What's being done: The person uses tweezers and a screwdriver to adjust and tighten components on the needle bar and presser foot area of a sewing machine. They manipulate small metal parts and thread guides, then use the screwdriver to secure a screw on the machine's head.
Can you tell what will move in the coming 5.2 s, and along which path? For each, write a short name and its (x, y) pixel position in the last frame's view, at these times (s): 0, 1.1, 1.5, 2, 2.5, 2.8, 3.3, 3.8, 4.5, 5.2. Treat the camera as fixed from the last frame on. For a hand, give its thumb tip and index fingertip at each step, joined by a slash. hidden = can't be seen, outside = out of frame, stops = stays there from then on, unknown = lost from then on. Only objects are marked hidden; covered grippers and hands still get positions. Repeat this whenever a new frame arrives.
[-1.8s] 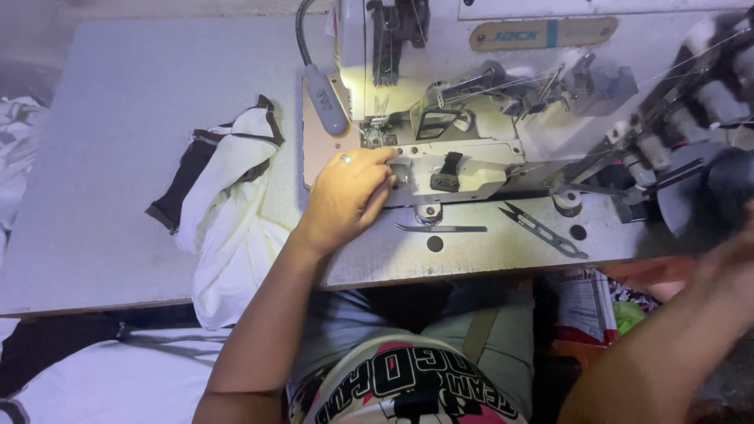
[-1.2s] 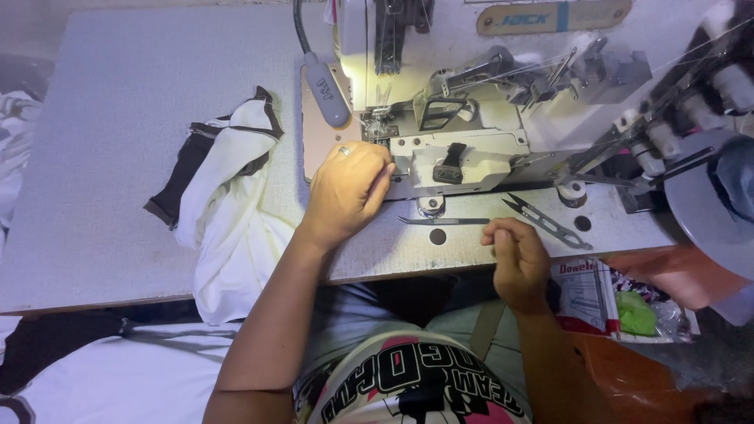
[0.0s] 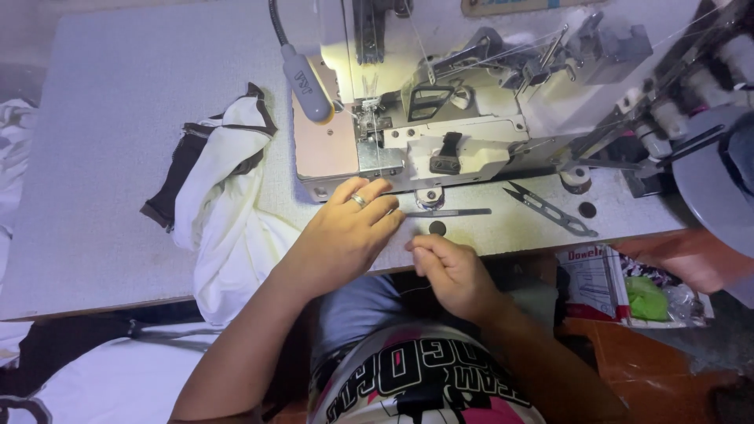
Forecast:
curved metal tweezers: (448, 212) (448, 212) (448, 212) (448, 212) (430, 221) (435, 212) (400, 199) (396, 198) (412, 171) (412, 163)
metal thread snips: (550, 211) (515, 227) (455, 249) (567, 208) stops
white sewing thread: hidden hidden hidden hidden (318, 186) (349, 172) (360, 162) (361, 165) (367, 142) (364, 131)
left hand: (395, 223)/(401, 213) (413, 236)/(409, 234) (425, 239)/(421, 236) (367, 226)/(366, 226) (339, 215)/(338, 222) (341, 187)/(349, 193) (363, 177)/(372, 179) (362, 175)/(373, 175) (343, 133)/(334, 114) (354, 128)/(352, 113)
right hand: (418, 248)/(406, 256) (508, 239)/(503, 228) (444, 258)/(436, 241) (565, 221)/(556, 202) (445, 222)/(440, 216) (453, 225)/(441, 212) (406, 212)/(391, 188) (396, 204)/(381, 187) (409, 164)/(393, 164) (405, 147)/(387, 144)

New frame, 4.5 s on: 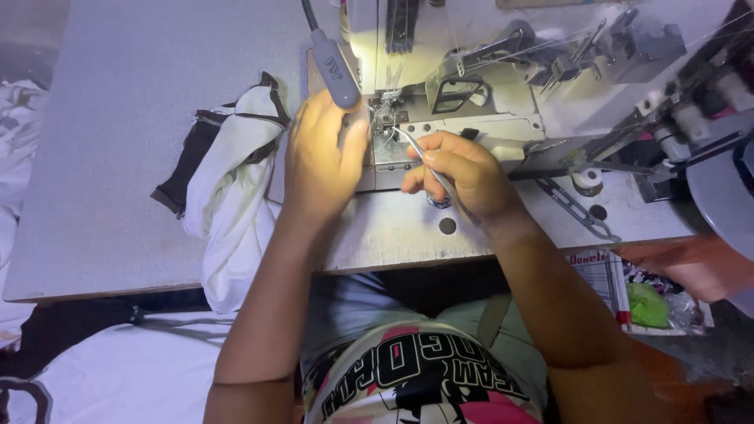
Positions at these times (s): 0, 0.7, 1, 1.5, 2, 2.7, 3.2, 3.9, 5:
curved metal tweezers: (429, 165) (430, 156) (434, 157) (431, 151) (431, 149) (429, 153) (422, 128) (412, 126) (405, 122)
left hand: (365, 122)/(356, 103) (375, 118)/(372, 104) (374, 119)/(372, 105) (374, 121)/(370, 105) (375, 120)/(377, 123) (370, 118)/(372, 125) (372, 114)/(378, 98) (372, 114)/(379, 103) (372, 115)/(380, 107)
right hand: (429, 157)/(412, 157) (426, 140)/(406, 137) (426, 138)/(405, 134) (423, 136)/(403, 128) (422, 130)/(403, 124) (421, 136)/(404, 131) (427, 136)/(415, 129) (421, 137)/(410, 120) (420, 136)/(408, 122)

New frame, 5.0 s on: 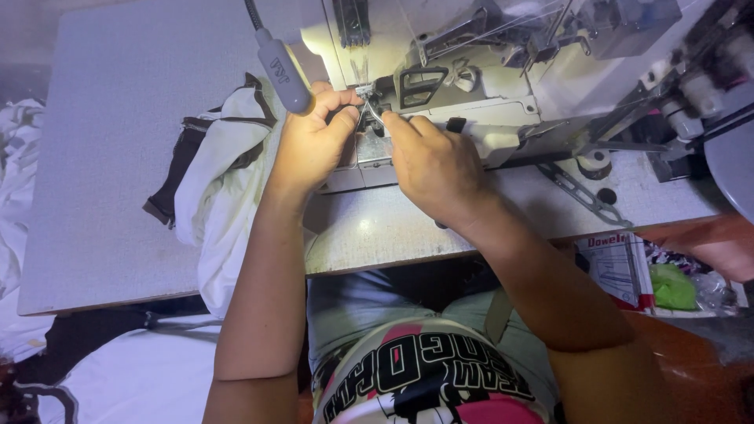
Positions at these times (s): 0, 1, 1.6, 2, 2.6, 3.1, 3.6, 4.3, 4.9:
curved metal tweezers: (379, 119) (416, 181) (451, 207) (427, 248) (476, 248) (509, 192) (508, 202) (501, 200) (404, 209)
white sewing thread: hidden (382, 152) (378, 177) (385, 182) (373, 186) (367, 187) (366, 187) (360, 160) (351, 163)
left hand: (352, 112)/(360, 102) (341, 131)/(353, 114) (403, 271)/(416, 278) (378, 301)/(398, 295) (410, 278)/(405, 276) (397, 281)/(395, 276) (399, 296)/(397, 292) (373, 272)/(379, 274) (361, 198)/(371, 201)
right hand: (398, 132)/(386, 118) (430, 201)/(411, 189) (444, 219)/(433, 202) (409, 257)/(403, 254) (459, 245)/(458, 238) (511, 181)/(499, 180) (515, 184)/(502, 172) (502, 194)/(490, 179) (404, 217)/(389, 207)

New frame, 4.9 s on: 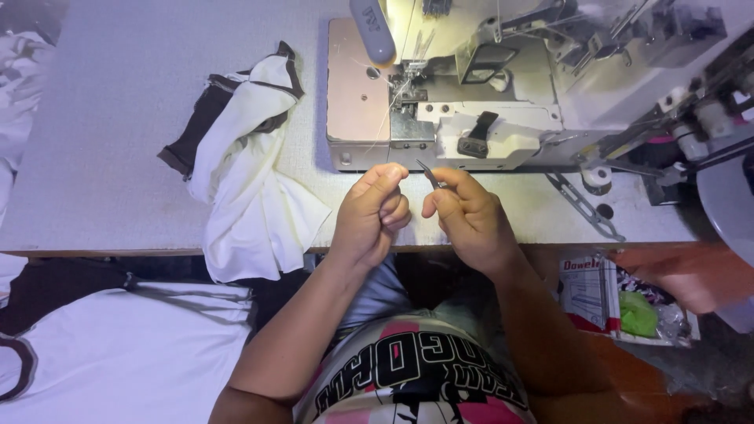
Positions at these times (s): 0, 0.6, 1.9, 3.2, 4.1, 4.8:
curved metal tweezers: (438, 185) (426, 167) (436, 122) (432, 118) (436, 122) (439, 126)
white sewing thread: (392, 135) (394, 119) (403, 113) (400, 105) (405, 98) (405, 96)
left hand: (395, 171)/(405, 175) (398, 149)/(408, 148) (392, 89)/(400, 81) (391, 98)/(404, 76) (404, 107)/(403, 82) (404, 108)/(405, 81)
right hand: (438, 193)/(423, 182) (432, 172)/(419, 158) (436, 124)/(424, 123) (432, 118)/(423, 112) stops

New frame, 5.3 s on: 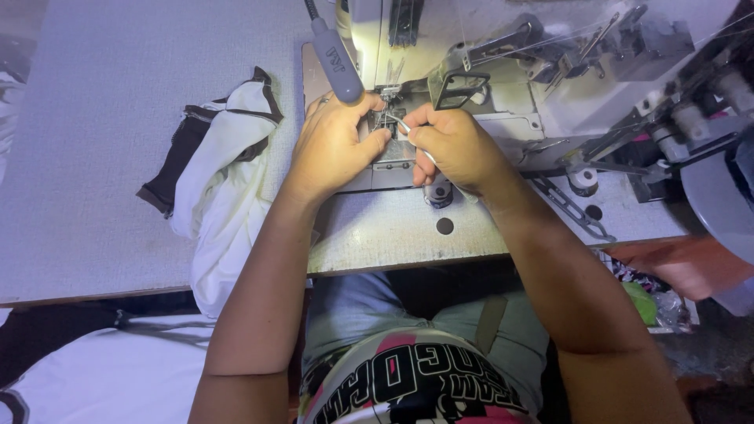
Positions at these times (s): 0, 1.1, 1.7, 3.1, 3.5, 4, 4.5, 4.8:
curved metal tweezers: (422, 148) (423, 148) (424, 149) (423, 148) (431, 147) (429, 145) (423, 130) (418, 120)
left hand: (391, 132)/(384, 106) (393, 133)/(384, 108) (394, 132)/(383, 108) (384, 123)/(372, 113) (374, 118)/(373, 129) stops
right hand: (410, 135)/(402, 129) (412, 136)/(402, 131) (412, 137)/(402, 132) (410, 134)/(403, 129) (414, 128)/(411, 118) (412, 128)/(406, 120) (461, 117)/(462, 121) (428, 127)/(429, 147)

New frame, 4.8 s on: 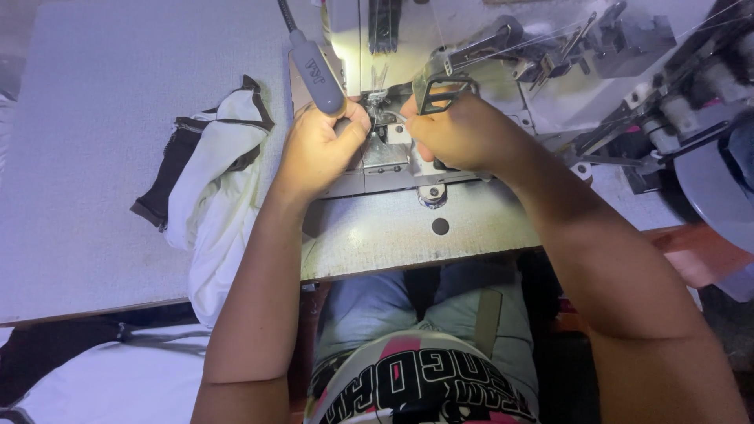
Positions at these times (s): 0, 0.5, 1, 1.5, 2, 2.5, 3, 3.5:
right hand: (417, 128)/(418, 148) (411, 129)/(402, 140) (408, 128)/(399, 136) (448, 113)/(447, 119) (463, 75)/(465, 88) (458, 75)/(461, 83) (469, 92)/(468, 86) (427, 121)/(425, 121)

